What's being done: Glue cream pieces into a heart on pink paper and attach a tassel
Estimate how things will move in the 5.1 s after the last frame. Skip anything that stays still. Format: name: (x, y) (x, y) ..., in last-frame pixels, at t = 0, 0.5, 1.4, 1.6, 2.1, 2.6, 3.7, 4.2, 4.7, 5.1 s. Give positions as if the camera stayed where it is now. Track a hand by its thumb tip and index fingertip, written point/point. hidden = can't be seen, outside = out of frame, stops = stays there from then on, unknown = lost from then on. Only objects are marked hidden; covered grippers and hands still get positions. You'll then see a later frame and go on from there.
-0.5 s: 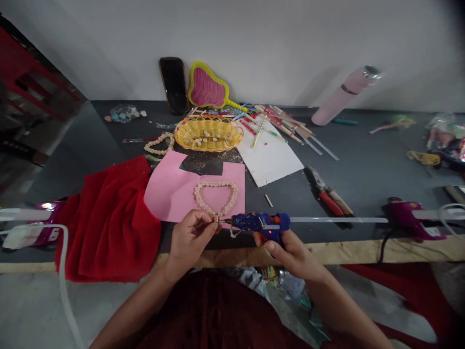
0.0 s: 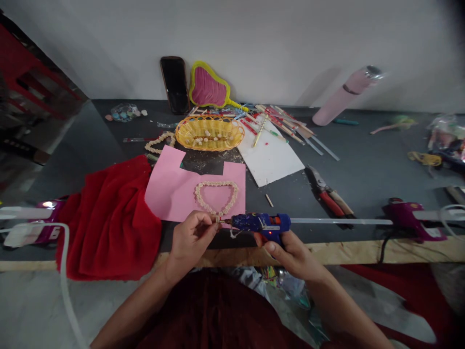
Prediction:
blue hot glue gun: (266, 223) (266, 222) (267, 222) (266, 224) (266, 224) (267, 225) (267, 227) (267, 228) (270, 227) (284, 203)
right hand: (264, 244)/(258, 240) (265, 243)/(259, 237) (267, 243)/(261, 239) (266, 244)/(261, 240) (266, 244)/(259, 240) (264, 244)/(258, 240) (262, 247)/(256, 245) (263, 247)/(257, 246) (266, 246)/(258, 234) (288, 213)/(273, 212)

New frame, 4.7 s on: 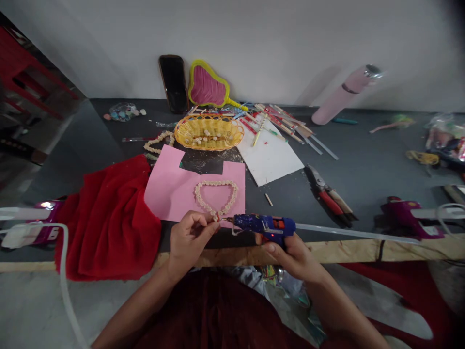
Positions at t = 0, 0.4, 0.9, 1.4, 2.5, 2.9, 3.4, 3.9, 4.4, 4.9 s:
blue hot glue gun: (270, 226) (283, 202) (291, 182) (287, 184) stops
left hand: (215, 224)/(205, 228) (216, 227)/(206, 229) (216, 229)/(208, 223) (216, 227)/(204, 217) (216, 227)/(218, 227) (217, 222)/(218, 224) (215, 222)/(217, 223) (217, 223)/(219, 221) (207, 233)/(213, 229) (209, 240)/(215, 235)
right hand: (266, 245)/(258, 233) (287, 212)/(272, 212) (294, 184)/(286, 193) (276, 213)/(268, 204) (224, 264)/(222, 261) (227, 272)/(220, 267) (232, 280)/(220, 272) (241, 241)/(232, 238) (222, 219)/(216, 217) (222, 226)/(215, 223)

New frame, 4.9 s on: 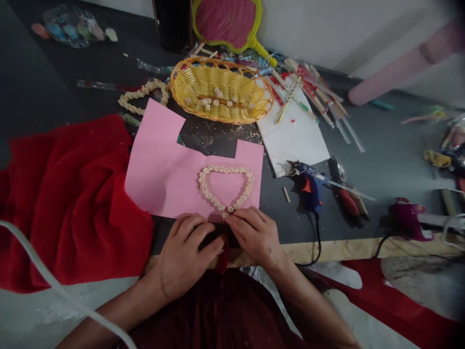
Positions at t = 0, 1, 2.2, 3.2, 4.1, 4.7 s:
left hand: (216, 244)/(224, 238) (224, 248)/(229, 243) (216, 238)/(222, 225) (215, 238)/(223, 225) (214, 238)/(226, 228) (213, 238)/(227, 229)

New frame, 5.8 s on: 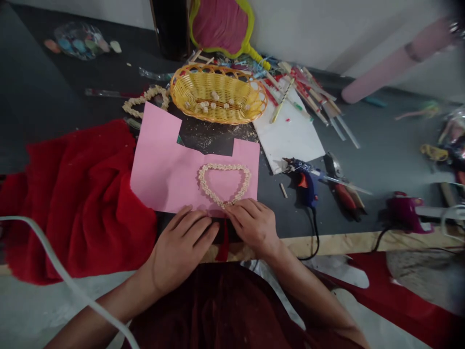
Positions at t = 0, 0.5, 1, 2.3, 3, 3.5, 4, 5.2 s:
blue hot glue gun: (302, 173) (302, 173) (302, 173) (297, 211) (281, 212) (275, 212) (273, 212) (300, 202)
left hand: (204, 235)/(218, 226) (215, 212)/(219, 208) (237, 211)/(236, 201) (234, 205)/(232, 203) stops
right hand: (230, 210)/(228, 213) (253, 214)/(247, 209) (328, 193)/(327, 189) (292, 231)/(281, 223) (286, 229)/(274, 226) (279, 229)/(271, 229) (277, 230)/(271, 232) (306, 217)/(287, 216)

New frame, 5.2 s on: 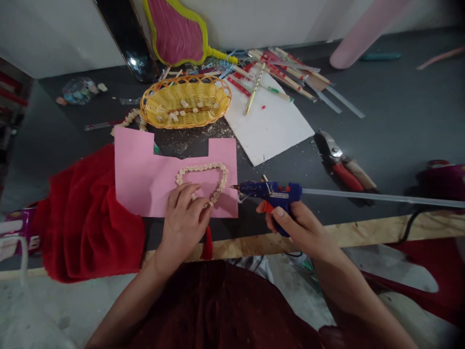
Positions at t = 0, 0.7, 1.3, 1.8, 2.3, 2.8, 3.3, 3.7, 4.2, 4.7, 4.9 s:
blue hot glue gun: (276, 192) (281, 173) stops
left hand: (208, 206)/(209, 202) (200, 218)/(206, 208) (195, 220)/(202, 209) stops
right hand: (275, 207)/(263, 209) (255, 199)/(250, 200) (214, 210)/(207, 207) (212, 207)/(207, 203) (212, 209)/(209, 207) (210, 207)/(208, 206) (210, 203)/(205, 201) (210, 206)/(206, 201) (211, 204)/(206, 203) (211, 207)/(208, 204) (213, 208)/(209, 205)

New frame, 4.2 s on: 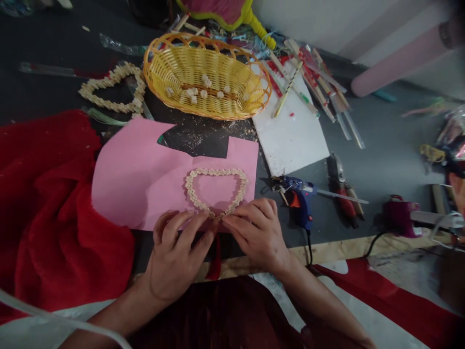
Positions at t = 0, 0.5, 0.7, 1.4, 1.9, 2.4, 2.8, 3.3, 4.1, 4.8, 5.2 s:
blue hot glue gun: (297, 191) (297, 191) (297, 191) (297, 191) (301, 189) (309, 212) (299, 215) (287, 216) (275, 213) stops
left hand: (207, 238)/(216, 227) (207, 238)/(216, 226) (207, 237)/(217, 225) (217, 226)/(221, 216) (223, 221)/(222, 213) (222, 219)/(221, 218) stops
right hand: (229, 220)/(224, 220) (227, 223)/(223, 220) (228, 224)/(225, 221) (312, 214)/(322, 206) (302, 203)/(304, 199) (329, 224)/(310, 213) (304, 238)/(294, 215) (297, 240)/(283, 226) (285, 239)/(280, 225) (284, 241)/(280, 225) (284, 243)/(281, 229)

